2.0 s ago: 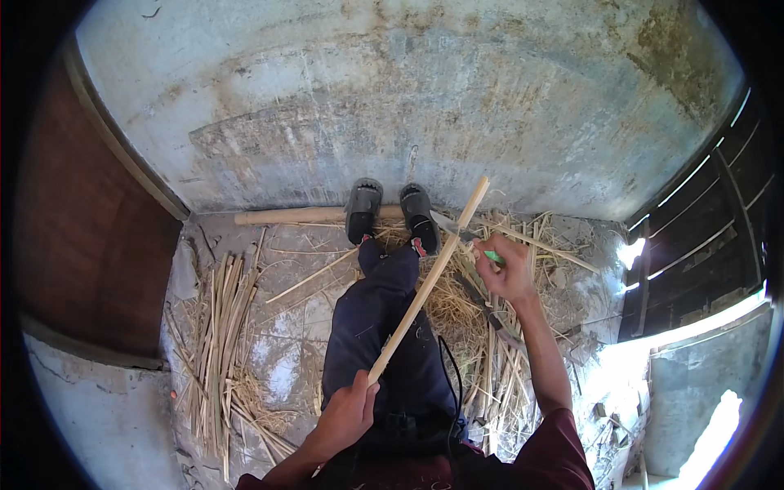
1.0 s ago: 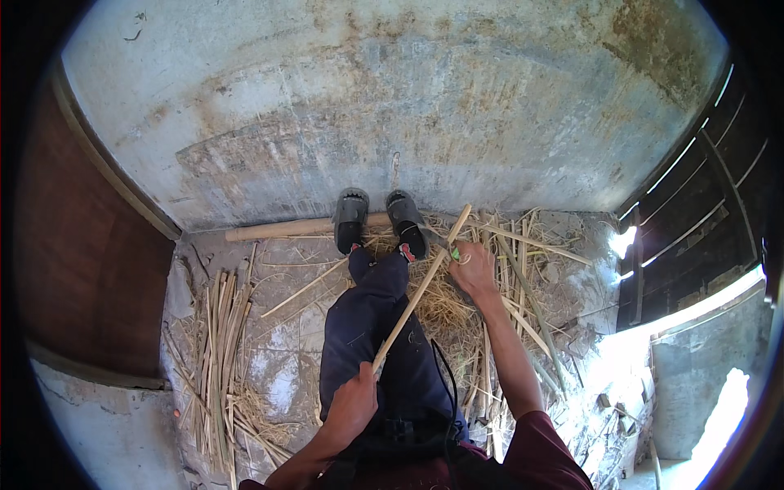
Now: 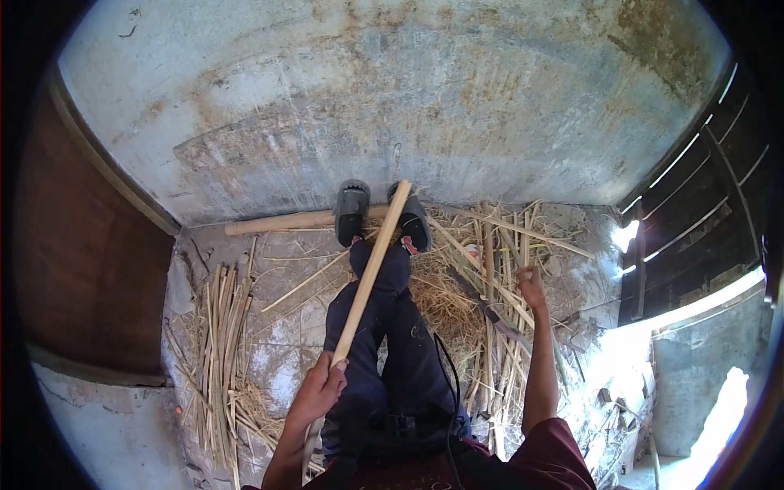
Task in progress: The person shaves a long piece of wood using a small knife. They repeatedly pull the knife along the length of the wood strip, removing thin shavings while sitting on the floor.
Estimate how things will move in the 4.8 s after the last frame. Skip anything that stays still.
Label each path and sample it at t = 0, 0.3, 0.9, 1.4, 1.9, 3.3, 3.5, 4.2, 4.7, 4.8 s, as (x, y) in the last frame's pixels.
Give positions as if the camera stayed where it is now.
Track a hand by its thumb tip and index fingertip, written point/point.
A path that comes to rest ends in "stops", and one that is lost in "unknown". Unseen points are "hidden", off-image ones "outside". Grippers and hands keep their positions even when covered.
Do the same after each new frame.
long pale wood strip: (361, 299) (382, 291) (401, 280) (401, 280) (409, 293) (402, 295) (410, 294) (407, 299) (394, 302) (394, 301)
small green-handled knife: (519, 271) (455, 262) (398, 309) (400, 309) (443, 271) (437, 263) (431, 273) (453, 243) (465, 229) (452, 238)
left hand: (342, 365)/(341, 369) (359, 354)/(365, 361) (372, 356)/(378, 373) (372, 359)/(376, 376) (373, 373)/(374, 392) (368, 371)/(371, 389) (375, 370)/(376, 384) (373, 373)/(373, 385) (361, 375)/(362, 382) (361, 374)/(363, 380)
right hand: (520, 273)/(523, 268) (466, 278)/(465, 265) (420, 326)/(419, 323) (429, 322)/(426, 317) (452, 291)/(451, 290) (450, 278)/(449, 268) (447, 283)/(444, 271) (460, 250)/(458, 241) (473, 240)/(468, 226) (467, 242)/(461, 229)

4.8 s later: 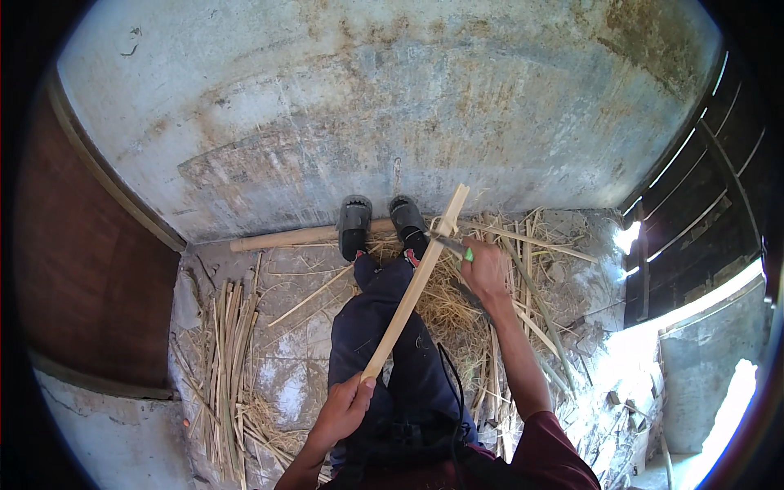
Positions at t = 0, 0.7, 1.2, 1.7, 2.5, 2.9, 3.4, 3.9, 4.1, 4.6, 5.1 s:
long pale wood strip: (403, 311) (422, 312) (390, 335) (362, 309) (410, 285) (416, 279) (417, 271) (428, 286) (421, 291) (430, 290) (428, 308)
small green-handled knife: (458, 249) (473, 224) (544, 244) (499, 326) (396, 328) (399, 323) (405, 319) (451, 272) (446, 275) (415, 306) (511, 219)
left hand: (371, 381)/(373, 388) (383, 382)/(379, 394) (355, 400)/(355, 413) (355, 368)/(346, 370) (395, 357)/(392, 362) (398, 364)/(389, 362) (391, 361)/(389, 361) (396, 378)/(395, 375) (392, 378)/(391, 374) (394, 387)/(388, 385) (389, 405)/(385, 404)
right hand: (473, 252)/(468, 240) (482, 231)/(478, 217) (534, 250)/(536, 255) (506, 318)/(508, 316) (418, 341)/(413, 331) (425, 338)/(418, 330) (431, 329)/(426, 325) (455, 289)/(458, 293) (454, 292)/(451, 289) (441, 321)/(435, 314) (509, 236)/(509, 240)

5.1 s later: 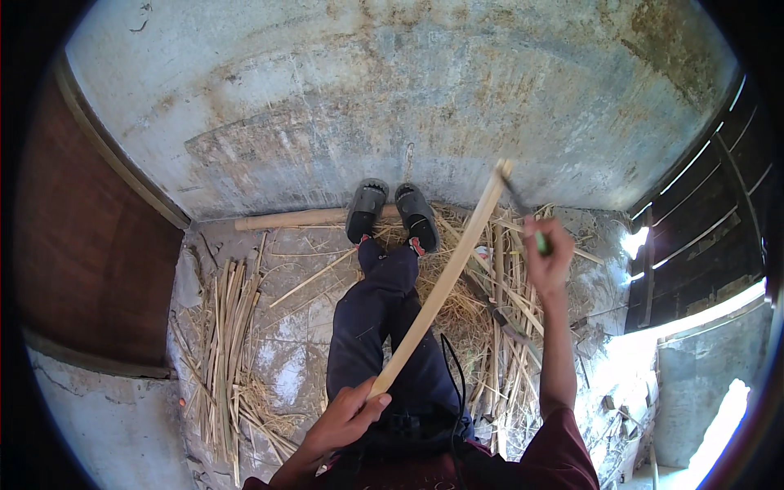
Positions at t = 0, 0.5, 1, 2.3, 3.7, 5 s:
long pale wood strip: (435, 300) (433, 290) (441, 272) (448, 274) (446, 286) (440, 285)
small green-handled knife: (526, 214) (518, 261) (398, 336) (413, 333) (482, 275) (447, 300)
left hand: (390, 398)/(386, 396) (385, 381)/(379, 381) (395, 357)/(400, 350) (397, 360)/(396, 351) (387, 367)/(388, 355) (382, 369)/(391, 363)
right hand: (523, 232)/(522, 236) (514, 271)/(515, 271) (423, 352)/(419, 347) (440, 340)/(438, 341) (480, 297)/(480, 295) (460, 316)/(464, 317)

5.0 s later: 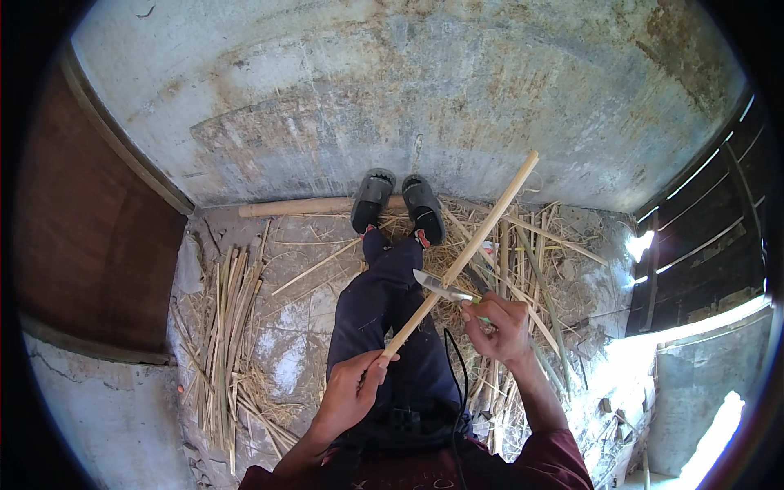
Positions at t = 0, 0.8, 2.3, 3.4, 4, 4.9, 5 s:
long pale wood strip: (447, 279) (444, 288) (388, 302) (440, 273) (450, 275) (417, 292) (426, 287)
small green-handled knife: (454, 295) (476, 277) (554, 270) (445, 301) (430, 293) (470, 285) (408, 314)
left hand: (385, 363)/(394, 357) (378, 370)/(386, 365) (342, 366)/(353, 372) (392, 349)/(390, 361) (392, 356)/(389, 368) (369, 364)/(368, 380) (376, 358)/(375, 375)
right hand: (467, 312)/(470, 313) (484, 290)/(488, 294) (552, 275)/(552, 272) (459, 317)/(462, 315) (448, 311)/(449, 305) (479, 294)/(480, 295) (435, 326)/(436, 326)

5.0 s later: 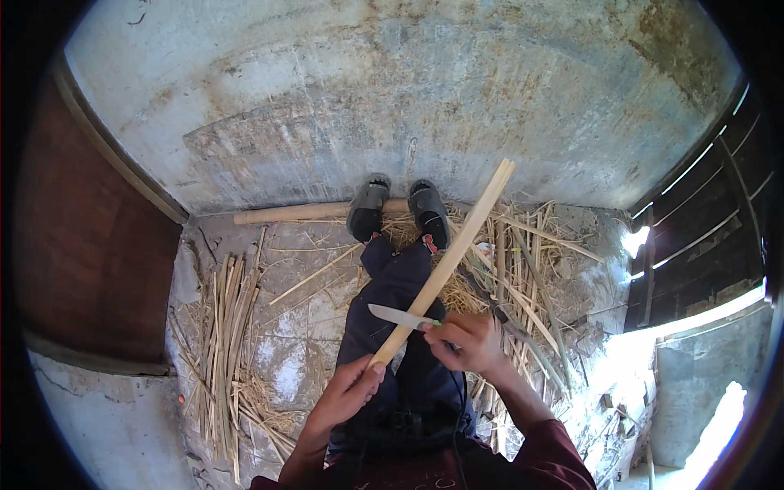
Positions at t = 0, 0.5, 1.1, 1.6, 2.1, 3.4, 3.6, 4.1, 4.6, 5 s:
long pale wood strip: (428, 293) (435, 309) (422, 281) (434, 281) (428, 286) (433, 304) (431, 303) (442, 292) (437, 299) (442, 301)
small green-handled knife: (410, 321) (501, 264) (404, 342) (403, 341) (435, 311) (498, 266) (492, 272) (410, 343) (451, 316) (438, 315)
left hand: (379, 365)/(379, 382) (380, 382)/(375, 399) (391, 365)/(392, 374) (399, 362)/(394, 361) (394, 364)/(383, 370) (383, 385)/(372, 385) (383, 384)/(372, 383) (398, 373)/(384, 374) (392, 377)/(378, 377) (395, 379)/(381, 378)
right hand: (437, 332)/(438, 331) (504, 282)/(506, 283) (426, 356)/(426, 352) (424, 355)/(423, 349) (451, 323)/(452, 320) (500, 282)/(500, 281) (496, 291)/(500, 290) (431, 357)/(430, 353) (465, 330)/(467, 329) (454, 334)/(456, 333)

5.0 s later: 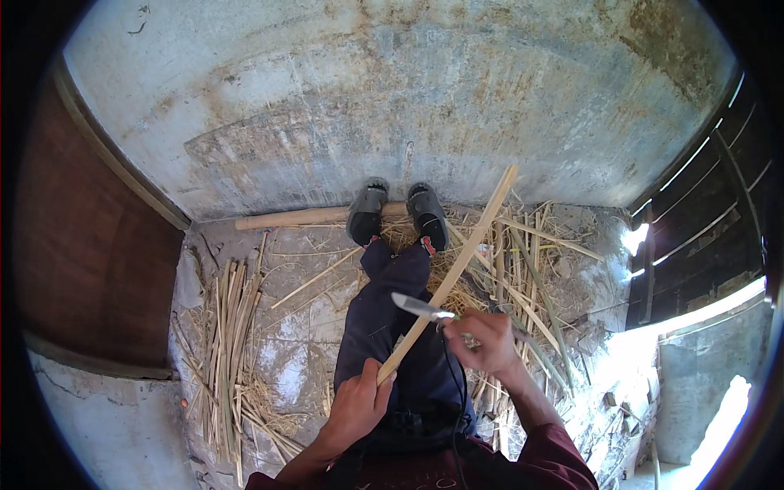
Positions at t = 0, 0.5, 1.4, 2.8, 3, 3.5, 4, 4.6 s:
small green-handled knife: (432, 312) (496, 267) (472, 268) (439, 314) (465, 293) (438, 323) (461, 303) (455, 311)
left hand: (392, 377)/(379, 376) (391, 386)/(378, 384) (389, 384)/(373, 382) (395, 373)/(387, 376) (395, 379)/(386, 383) (396, 381)/(388, 389) (395, 387)/(387, 394) (391, 390)/(382, 395)
right hand: (449, 331)/(451, 330) (502, 279)/(506, 277) (485, 279)/(485, 274) (452, 318)/(446, 307) (472, 297)/(464, 286) (454, 325)/(448, 316) (468, 307)/(462, 296) (468, 312)/(462, 302)

